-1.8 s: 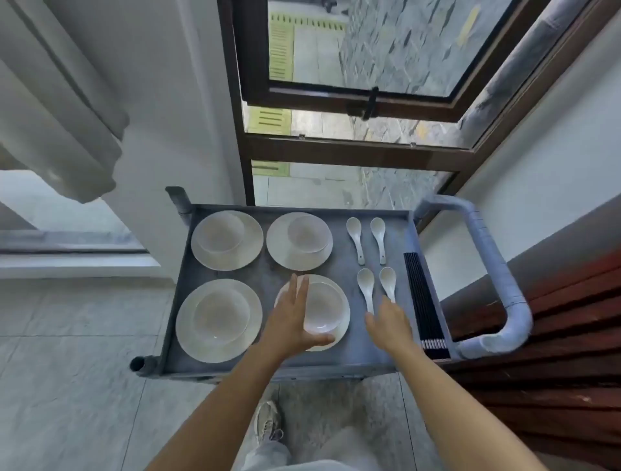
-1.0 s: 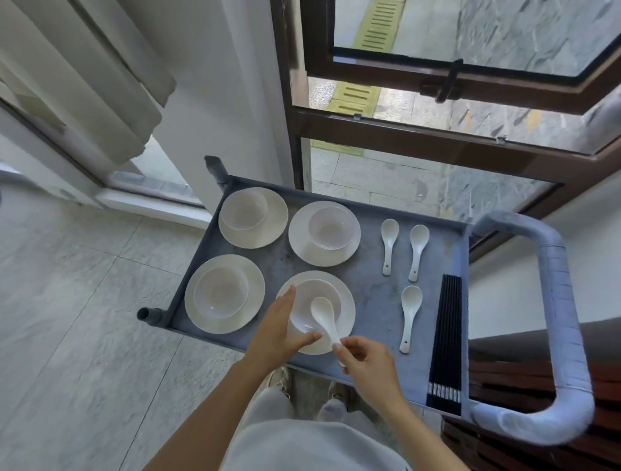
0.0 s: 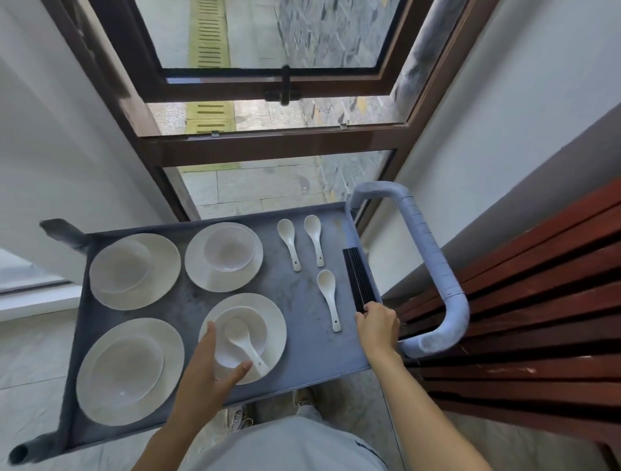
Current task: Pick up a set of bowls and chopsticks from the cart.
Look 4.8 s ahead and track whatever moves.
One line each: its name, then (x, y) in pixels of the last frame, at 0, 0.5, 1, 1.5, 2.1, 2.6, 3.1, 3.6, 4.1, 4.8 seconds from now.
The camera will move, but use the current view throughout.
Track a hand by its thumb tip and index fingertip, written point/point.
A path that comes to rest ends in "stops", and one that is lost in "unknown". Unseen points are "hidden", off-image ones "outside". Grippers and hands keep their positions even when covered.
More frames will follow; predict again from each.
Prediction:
white plate: (244, 338) (244, 338) (244, 338) (244, 338) (244, 338) (243, 338) (227, 339) (160, 384) outside hidden
white bowl: (239, 337) (240, 339) (239, 340) (234, 341) (236, 342) (240, 340) (223, 337) (153, 384) outside hidden
white soup spoon: (244, 344) (244, 344) (244, 344) (244, 344) (244, 344) (244, 344) (230, 347) (164, 392) outside hidden
pair of black chopsticks: hidden (348, 277) (349, 284) (283, 333) (271, 337) (270, 334) (257, 336) (199, 366) outside hidden
left hand: (247, 364)/(212, 320) (249, 365)/(212, 322) (248, 366)/(211, 322) (246, 364)/(210, 319) (246, 365)/(209, 322) (215, 341)/(193, 330) (198, 370)/(192, 332) (117, 433)/(97, 388) outside unknown
right hand: (360, 313)/(364, 317) (358, 311)/(365, 304) (355, 310)/(357, 310) (286, 339)/(293, 348) (272, 326)/(285, 322) (264, 328)/(271, 323) (257, 323)/(262, 317) (195, 354)/(200, 341) outside unknown

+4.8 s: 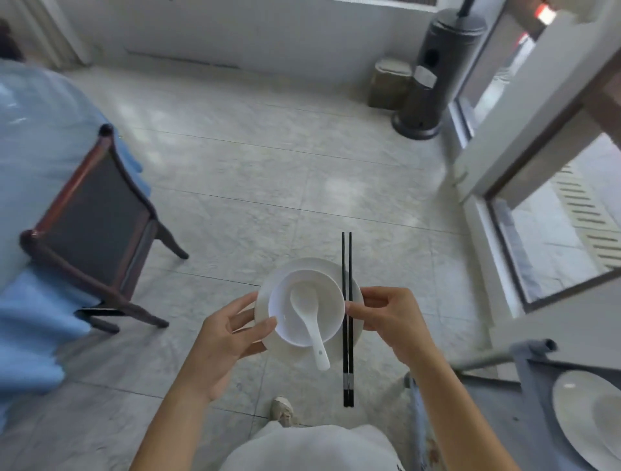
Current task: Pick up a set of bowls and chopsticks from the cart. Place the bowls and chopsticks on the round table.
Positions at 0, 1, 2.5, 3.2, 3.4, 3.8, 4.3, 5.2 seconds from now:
white plate: (310, 312) (143, 187) outside outside (2, 188) outside outside hidden
white bowl: (306, 308) (135, 182) outside outside (0, 187) outside outside hidden
white soup spoon: (310, 320) (151, 196) outside (12, 192) (14, 194) (12, 193) hidden hidden
pair of black chopsticks: (347, 319) (177, 177) outside (21, 173) (23, 175) (25, 175) hidden hidden
left hand: (275, 322)/(268, 291) (117, 203)/(103, 205) outside outside outside outside outside outside
right hand: (342, 307)/(345, 297) (169, 173)/(167, 169) outside (31, 181)/(29, 163) (27, 180)/(31, 175) outside outside outside

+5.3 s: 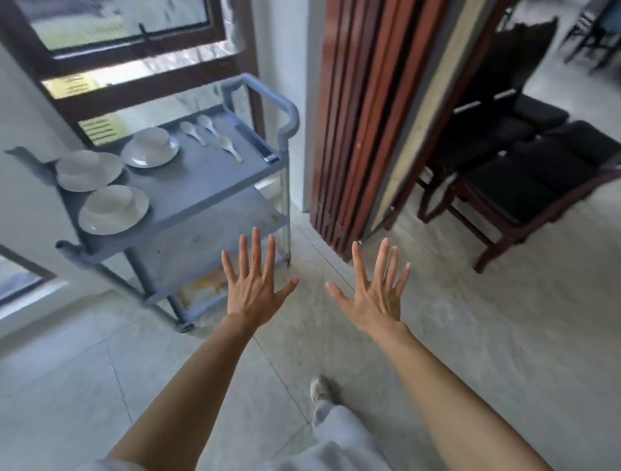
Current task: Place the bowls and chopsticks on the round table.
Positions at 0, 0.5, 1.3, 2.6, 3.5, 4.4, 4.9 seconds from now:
white plate: (150, 150) (150, 150) (150, 150) (190, 167) stops
white bowl: (152, 143) (152, 143) (152, 143) (195, 167) (187, 168) stops
white soup spoon: (228, 147) (228, 147) (228, 147) (228, 147) (183, 161) (187, 167) (187, 167)
pair of black chopsticks: hidden hidden hidden hidden hidden (246, 140) (211, 155)
left hand: (295, 278)/(268, 238) (228, 216)/(189, 191) (150, 152)/(125, 155) (176, 165)/(172, 170) (167, 165)/(171, 173) stops
right hand: (331, 282)/(362, 244) (250, 200)/(260, 166) (180, 154)/(193, 156) (215, 159)/(219, 159) (184, 156)/(189, 164) (252, 148)/(254, 149) (210, 155)/(213, 159)

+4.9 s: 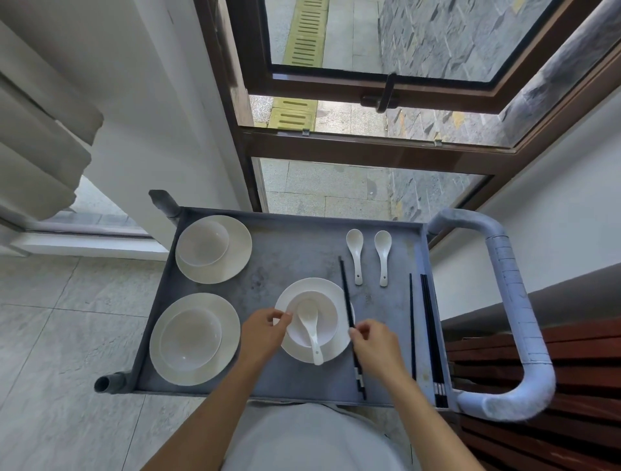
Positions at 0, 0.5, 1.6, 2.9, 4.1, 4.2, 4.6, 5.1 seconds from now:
white plate: (314, 320) (315, 320) (150, 410) hidden hidden hidden hidden hidden
white bowl: (311, 319) (312, 319) (115, 436) hidden hidden hidden hidden hidden
white soup spoon: (311, 327) (311, 327) (145, 429) hidden hidden hidden hidden hidden
pair of black chopsticks: (352, 327) (336, 322) (161, 397) hidden hidden hidden hidden hidden
left hand: (288, 311)/(288, 318) (290, 314)/(279, 305) (80, 456)/(85, 431) unknown
right hand: (352, 328)/(352, 334) (342, 315)/(352, 307) (171, 373)/(184, 356) outside unknown

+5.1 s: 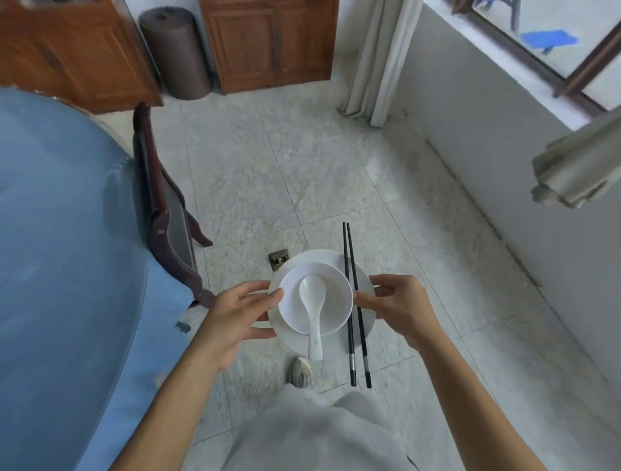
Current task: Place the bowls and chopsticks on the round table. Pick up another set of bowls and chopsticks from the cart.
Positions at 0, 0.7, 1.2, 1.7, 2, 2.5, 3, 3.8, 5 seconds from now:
white plate: (321, 303) (271, 133) (188, 96) (70, 108) (51, 145) (64, 185) (60, 189) (67, 192) hidden
white bowl: (315, 299) (264, 132) (181, 97) (63, 110) (47, 149) (63, 189) (59, 194) (72, 196) hidden
white soup spoon: (313, 311) (267, 142) (189, 103) (74, 115) (57, 151) (70, 190) (66, 195) (85, 195) hidden
pair of black chopsticks: (354, 305) (290, 127) (203, 85) (81, 93) (53, 129) (61, 169) (60, 172) (67, 174) hidden
left hand: (279, 293)/(274, 281) (241, 139)/(232, 154) (162, 112)/(160, 131) (51, 129)/(55, 145) (44, 174)/(45, 180) (61, 205)/(65, 214) (58, 213)/(62, 222) (54, 258)/(40, 303) outside
right hand: (350, 296)/(356, 284) (284, 131)/(287, 128) (199, 97)/(198, 98) (86, 108)/(96, 111) (62, 147)/(67, 143) (75, 185)/(80, 182) (72, 189)/(75, 185) (31, 237)/outside outside

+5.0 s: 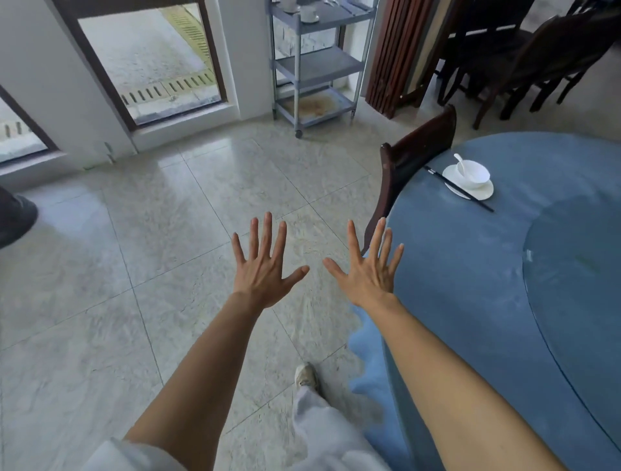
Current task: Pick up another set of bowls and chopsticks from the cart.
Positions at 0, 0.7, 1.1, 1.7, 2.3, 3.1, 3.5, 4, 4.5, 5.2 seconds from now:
white plate: (309, 18) (309, 18) (309, 18) (309, 18) (309, 18) (309, 18) (308, 17) (325, 12) (330, 9) (330, 9)
white bowl: (308, 14) (308, 14) (308, 14) (308, 14) (308, 14) (308, 14) (308, 16) (326, 12) (332, 8) (330, 6)
left hand: (306, 266)/(280, 221) (303, 124)/(286, 99) (310, 75)/(298, 55) (338, 34)/(327, 17) (327, 4)/outside (310, 6)/(298, 9) (305, 11)/(299, 19) (321, 10)/(321, 16) (326, 9)/(326, 11) (324, 8)/(324, 8)
right hand: (329, 256)/(358, 221) (329, 125)/(351, 107) (335, 75)/(356, 61) (356, 30)/(371, 20) outside (324, 11)/(324, 14) (316, 17)/(319, 22) (334, 14)/(336, 13) (332, 1)/(334, 5) (340, 2)/(343, 2)

